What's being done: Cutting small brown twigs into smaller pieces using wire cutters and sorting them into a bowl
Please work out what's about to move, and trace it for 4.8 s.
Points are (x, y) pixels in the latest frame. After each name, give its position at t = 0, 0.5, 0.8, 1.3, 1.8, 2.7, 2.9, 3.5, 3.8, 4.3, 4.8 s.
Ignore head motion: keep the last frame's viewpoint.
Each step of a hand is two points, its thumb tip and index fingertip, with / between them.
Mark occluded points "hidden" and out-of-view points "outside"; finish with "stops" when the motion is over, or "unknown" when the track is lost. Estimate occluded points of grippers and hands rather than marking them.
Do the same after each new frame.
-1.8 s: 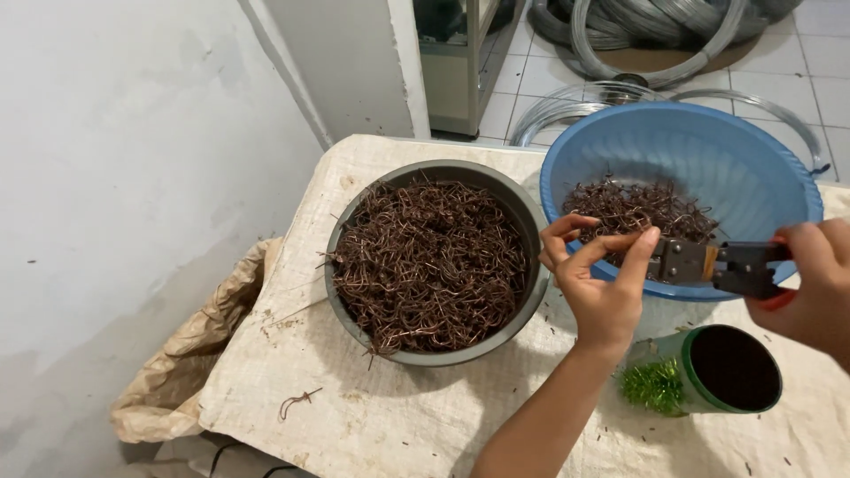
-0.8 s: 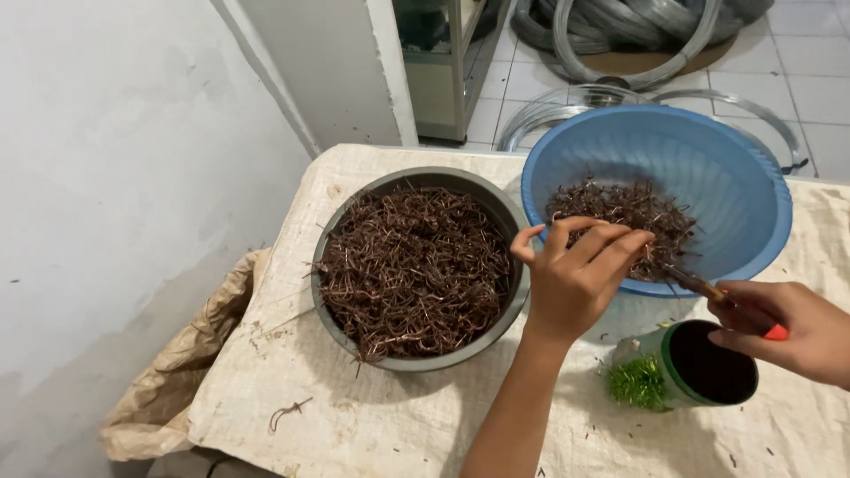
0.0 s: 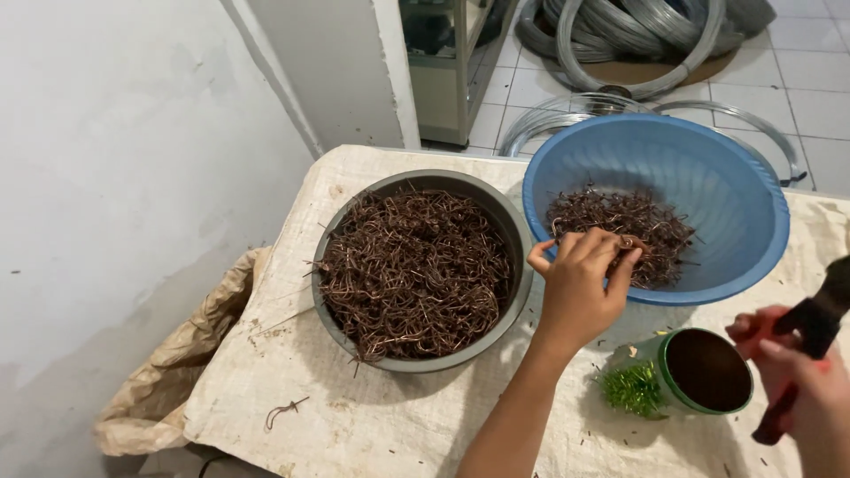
red-handled wire cutters: (807, 332) (796, 342) (818, 362) (785, 339) (786, 273) (753, 251) (752, 250) (727, 238) (707, 234) (788, 212) (813, 329)
small brown twig: (628, 243) (630, 243) (635, 241) (637, 244) (645, 245) (662, 248) (663, 244) (647, 238) (637, 233) hidden hidden
left hand: (636, 258)/(629, 257) (638, 256)/(628, 259) (640, 256)/(629, 263) (637, 258)/(631, 266) (671, 269)/(667, 281) (647, 264)/(653, 279) (647, 265)/(652, 279) (629, 262)/(645, 273) (620, 257)/(636, 265) (623, 241)/(628, 255) (645, 230)/(625, 231)
right hand: (766, 347)/(761, 316) (761, 354)/(752, 336) (757, 364)/(757, 350) (744, 350)/(747, 341) (785, 294)/(817, 262) (763, 279)/(799, 232) (764, 281)/(799, 230) (755, 248)/(778, 232) (748, 250)/(769, 233) (773, 234)/(804, 225) (785, 314)/(795, 319)

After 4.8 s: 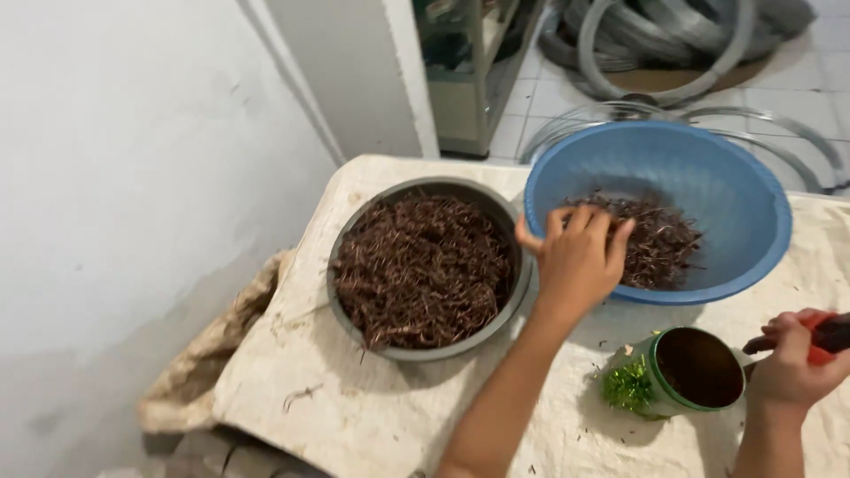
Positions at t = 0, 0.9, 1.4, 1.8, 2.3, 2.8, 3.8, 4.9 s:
red-handled wire cutters: (818, 336) (772, 341) (767, 338) (757, 339) (736, 346) (738, 353) (773, 328) (724, 287)
small brown twig: hidden hidden hidden hidden hidden (450, 188) (631, 233) (653, 237)
left hand: (628, 227)/(615, 230) (454, 232)/(450, 223) (444, 222)/(444, 219) (440, 211)/(441, 210) (432, 221)/(441, 214) (445, 186)/(444, 180) (623, 234)/(623, 232) (638, 241)/(645, 230)
right hand: (790, 320)/(800, 325) (753, 331)/(757, 331) (755, 330)/(755, 331) (754, 331)/(752, 334) (735, 334)/(740, 332) (741, 330)/(739, 332) (728, 325)/(752, 320) (734, 328)/(764, 295)

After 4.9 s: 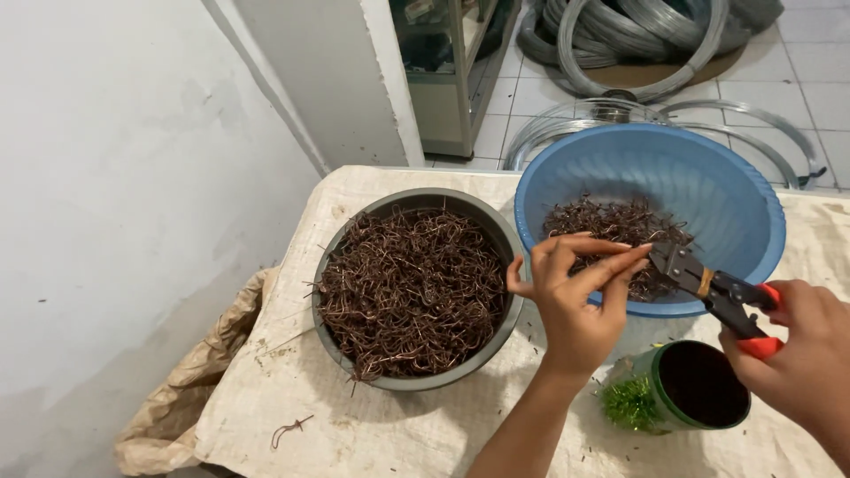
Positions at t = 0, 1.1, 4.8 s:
small brown twig: (651, 255) (638, 268) hidden
left hand: (634, 258)/(643, 248) (640, 278)/(645, 238) (434, 275)/(431, 264)
right hand: (734, 334)/(761, 299) (714, 326)/(726, 311) unknown

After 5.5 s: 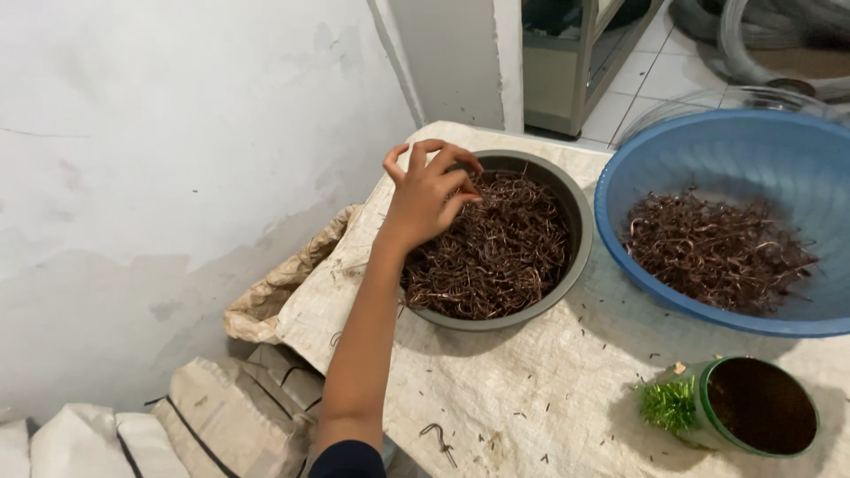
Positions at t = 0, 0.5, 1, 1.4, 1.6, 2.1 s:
small brown twig: (479, 198) (487, 166) (672, 252) (678, 240) (698, 244) (713, 245)
left hand: (479, 193)/(468, 189) (486, 155)/(473, 164) (660, 249)/(667, 233) (664, 244)/(672, 228) (685, 249)/(689, 231) (704, 249)/(706, 233)

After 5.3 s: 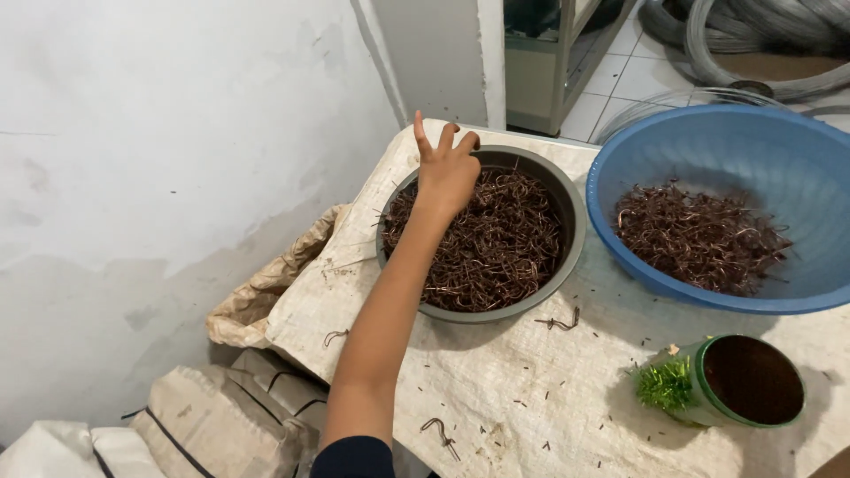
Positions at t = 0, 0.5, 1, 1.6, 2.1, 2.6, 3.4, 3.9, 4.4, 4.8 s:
red-handled wire cutters: hidden hidden outside (789, 280) (782, 282) (812, 289) (833, 292) (820, 294) (822, 293) (828, 277)
small brown twig: hidden (493, 165) (605, 208) (698, 236) (695, 233) (703, 241) (711, 250) (717, 250) stops
left hand: (459, 181)/(470, 177) (490, 163)/(487, 160) (594, 212)/(596, 195) (684, 231)/(682, 236) (653, 225)/(679, 235) (682, 233)/(684, 257) (680, 243)/(695, 264) (687, 249)/(699, 260) (671, 259)/(706, 263) (674, 257)/(709, 263)

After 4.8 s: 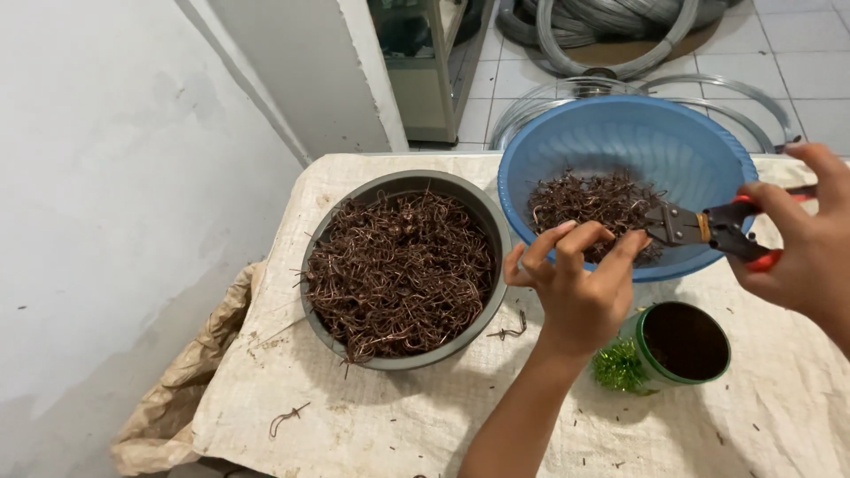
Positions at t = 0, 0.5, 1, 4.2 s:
red-handled wire cutters: (722, 227) (719, 221) (731, 225) (735, 286)
left hand: (607, 244)/(640, 244) (595, 243)/(633, 238) (593, 247)/(630, 243) (467, 187)/(457, 175)
right hand: (743, 246)/(750, 193) (741, 240)/(744, 181) (741, 236)/(767, 212) (705, 302)/(704, 281)

